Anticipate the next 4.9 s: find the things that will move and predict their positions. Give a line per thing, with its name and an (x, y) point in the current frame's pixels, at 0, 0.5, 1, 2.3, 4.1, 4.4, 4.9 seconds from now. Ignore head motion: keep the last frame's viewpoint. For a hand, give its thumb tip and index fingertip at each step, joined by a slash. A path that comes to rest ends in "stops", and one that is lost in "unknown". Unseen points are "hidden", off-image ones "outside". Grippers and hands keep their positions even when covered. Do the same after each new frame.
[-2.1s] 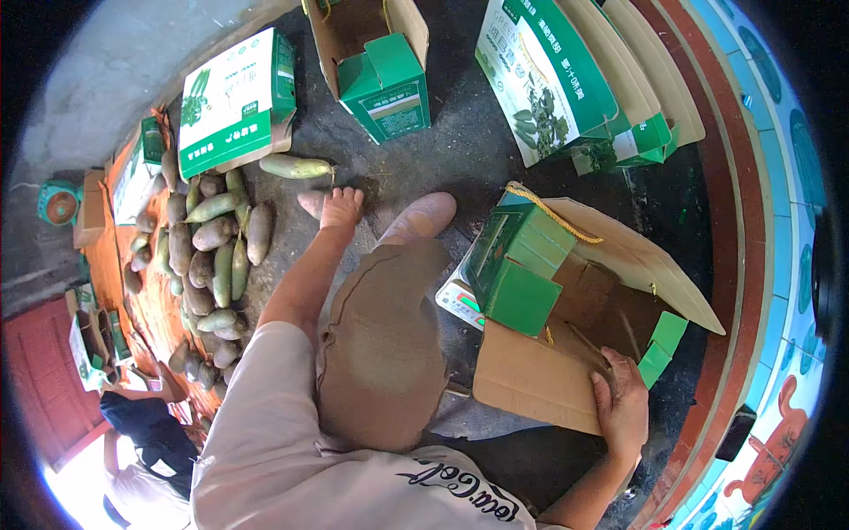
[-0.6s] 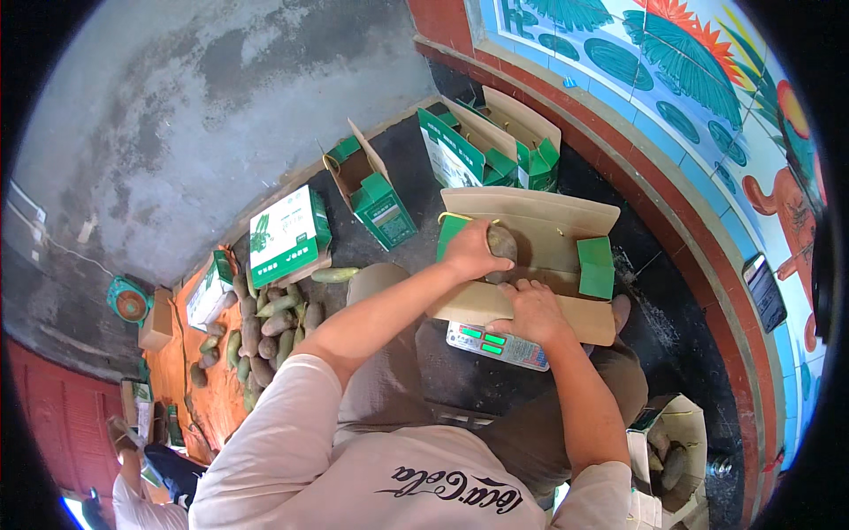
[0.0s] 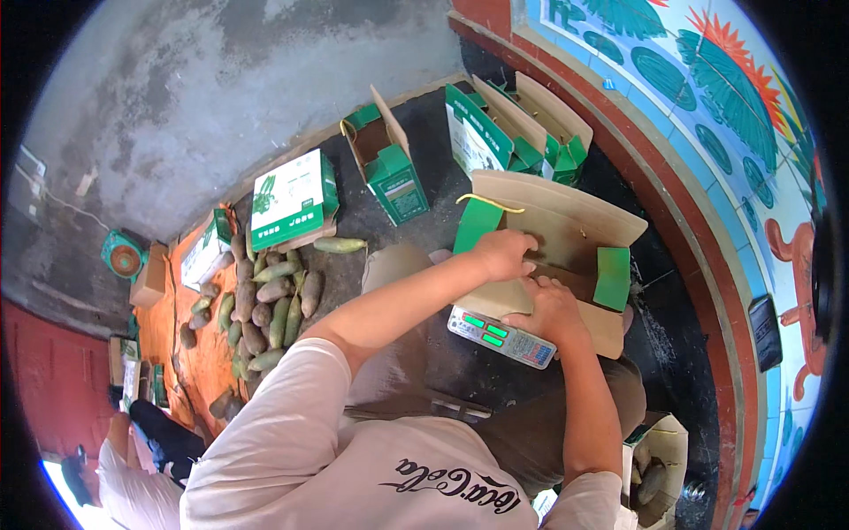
left hand: (530, 269)/(533, 247) (382, 246)/(379, 230) (354, 366)/(352, 359) (348, 393)/(344, 378) (332, 330)/(313, 318) (328, 317)/(307, 307) (332, 313)/(310, 308)
right hand: (510, 324)/(526, 281) (517, 323)/(530, 278) (518, 326)/(528, 278) (522, 333)/(540, 280) (523, 328)/(543, 285) (522, 331)/(548, 289) (519, 334)/(551, 291)

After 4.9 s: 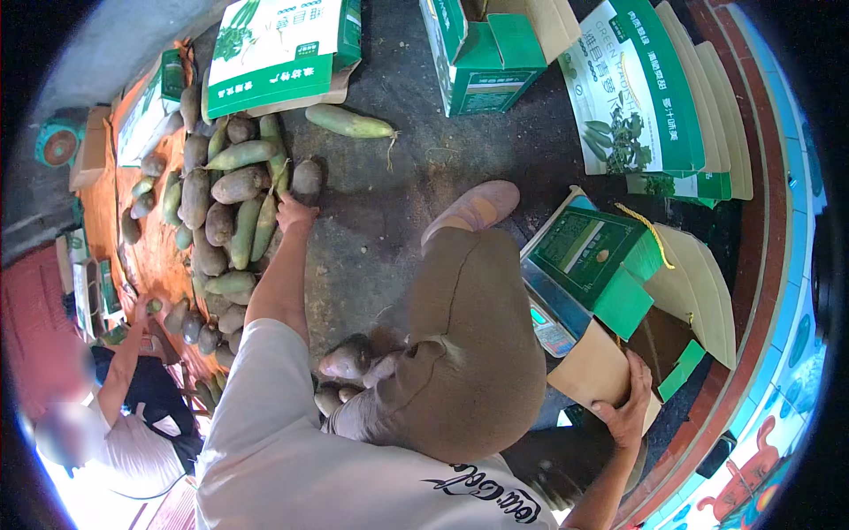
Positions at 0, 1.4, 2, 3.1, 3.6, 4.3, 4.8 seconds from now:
large brown radish: (306, 182) (615, 249) (639, 337) hidden hidden hidden hidden
green radish: hidden hidden hidden hidden hidden (307, 315) (513, 196)
left hand: (319, 208)/(288, 196) (580, 259)/(555, 191) (639, 334)/(648, 293) (304, 375)/(303, 358) (332, 373)/(328, 357) (306, 316)/(294, 311) (491, 297)/(469, 211)
right hand: (591, 409)/(633, 354) (564, 366)/(609, 327) (562, 369)/(606, 328) (605, 378)/(640, 358) (612, 378)/(640, 365) (609, 369)/(636, 357) (602, 360)/(628, 347)

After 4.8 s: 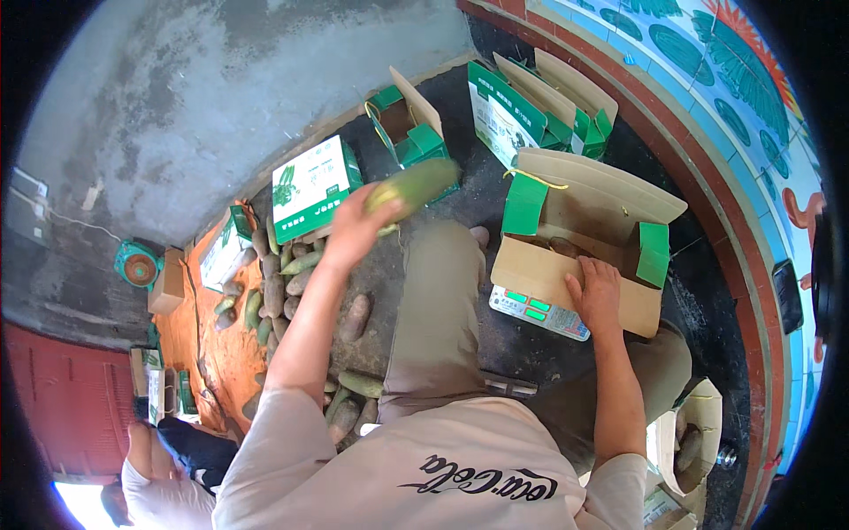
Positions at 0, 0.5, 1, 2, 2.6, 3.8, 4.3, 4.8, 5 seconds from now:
green radish: (414, 187) (578, 248) hidden hidden hidden hidden hidden hidden hidden
muddy green radish: hidden hidden hidden hidden hidden (357, 381) (385, 372) (347, 385) (356, 379)
left hand: (403, 207)/(393, 193) (527, 197)/(521, 171) (372, 358)/(368, 350) (410, 412)/(409, 396) (428, 410)/(431, 390) (377, 395)/(368, 375) (361, 395)/(361, 394) (380, 379)/(371, 380) (378, 376)/(369, 378)
right hand: (571, 279)/(585, 258) (570, 277)/(582, 259) (580, 271)/(588, 256) (591, 270)/(597, 257) (592, 271)/(597, 257) (599, 272)/(605, 258) (592, 272)/(598, 259) stops

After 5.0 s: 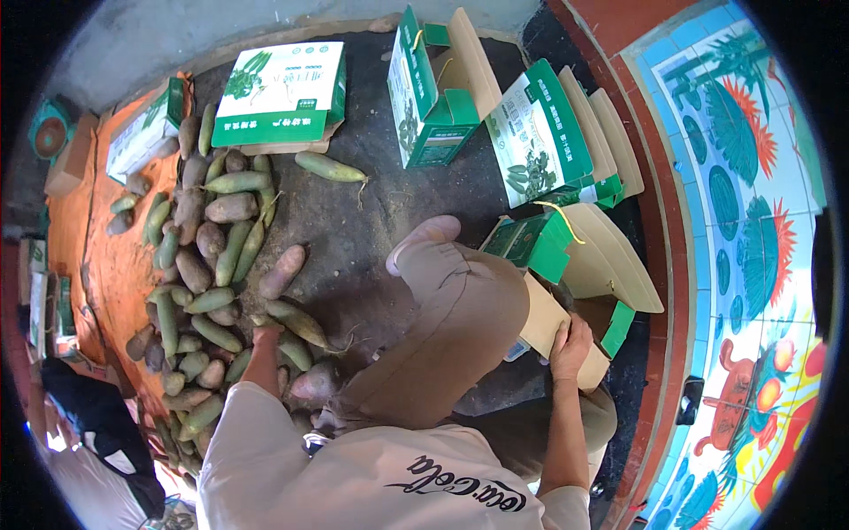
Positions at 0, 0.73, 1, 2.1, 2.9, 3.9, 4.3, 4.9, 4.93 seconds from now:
muddy green radish: (263, 322) (342, 170) (547, 203) (569, 298) stops
pinkish-brown radish: (283, 270) (283, 270) (283, 270) (283, 270) (295, 267) (304, 286) (406, 202) (615, 315) (615, 315)
left hand: (289, 327)/(277, 324) (374, 194)/(333, 153) (590, 278)/(614, 229) (317, 319)/(308, 307) (304, 289)/(290, 262) (312, 287)/(302, 270) (390, 207)/(375, 172) (601, 270)/(633, 245) (600, 268)/(631, 243)
right hand: (567, 327)/(576, 315) (553, 320)/(568, 310) (551, 320)/(566, 310) (562, 320)/(573, 308) (568, 328)/(578, 316) (562, 329)/(576, 317) (554, 321)/(569, 310) stops

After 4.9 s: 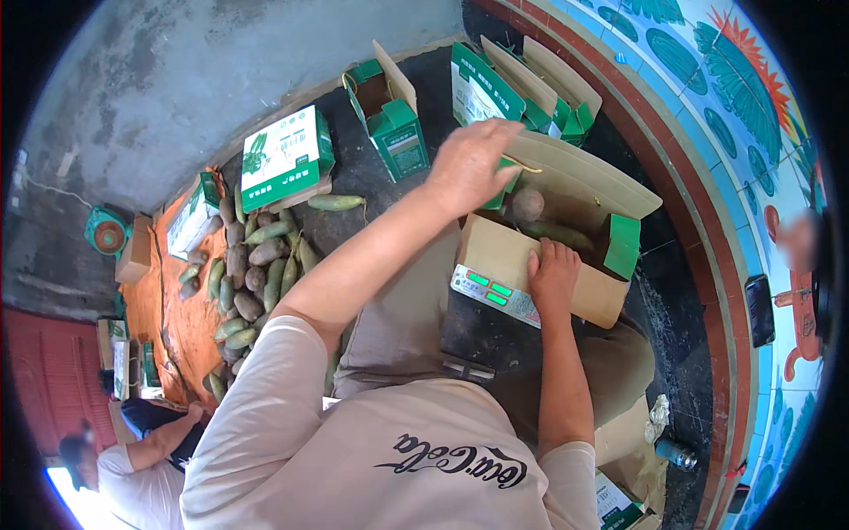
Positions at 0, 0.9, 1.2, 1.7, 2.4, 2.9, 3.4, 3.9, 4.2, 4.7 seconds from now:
green radish with thin root: (334, 326) (334, 326) (334, 326) (334, 326) (319, 294) (331, 191) (582, 213) hidden hidden hidden
left hand: (514, 172)/(523, 131) (339, 356)/(335, 349) (361, 333)/(358, 320) (388, 324)/(392, 311) (347, 299)/(347, 303) (300, 172)/(310, 198) (519, 125)/(534, 146) (360, 216)/(362, 216) (338, 326)/(334, 324) (340, 360)/(338, 357)
right hand: (537, 255)/(549, 240) (540, 252)/(548, 235) (551, 256)/(558, 241) (554, 259)/(563, 245) (551, 258)/(559, 242) (537, 256)/(549, 240) (531, 255)/(545, 240) (540, 255)/(550, 240) (546, 255)/(556, 239) (550, 256)/(558, 240)

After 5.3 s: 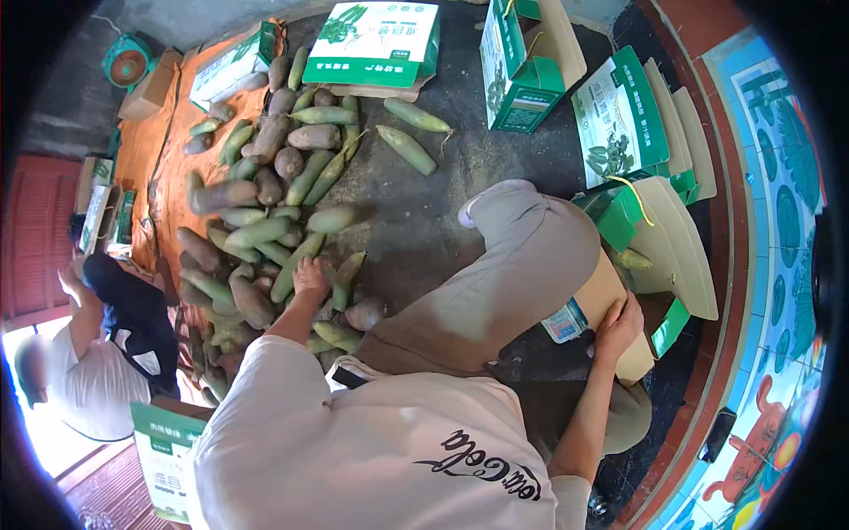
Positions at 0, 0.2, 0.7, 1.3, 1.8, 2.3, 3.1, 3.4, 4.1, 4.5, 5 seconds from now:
long green radish: (338, 217) (338, 217) (338, 217) (446, 293) (433, 288) (396, 256) (508, 108) (650, 246) hidden hidden hidden
left hand: (323, 279)/(316, 260) (328, 272)/(321, 255) (393, 277)/(387, 259) (417, 313)/(412, 296) (423, 302)/(414, 294) (392, 268)/(378, 263) (514, 129)/(499, 116) (652, 235)/(640, 216) (395, 174)/(396, 176) (380, 199)/(403, 210) (336, 261)/(323, 252)

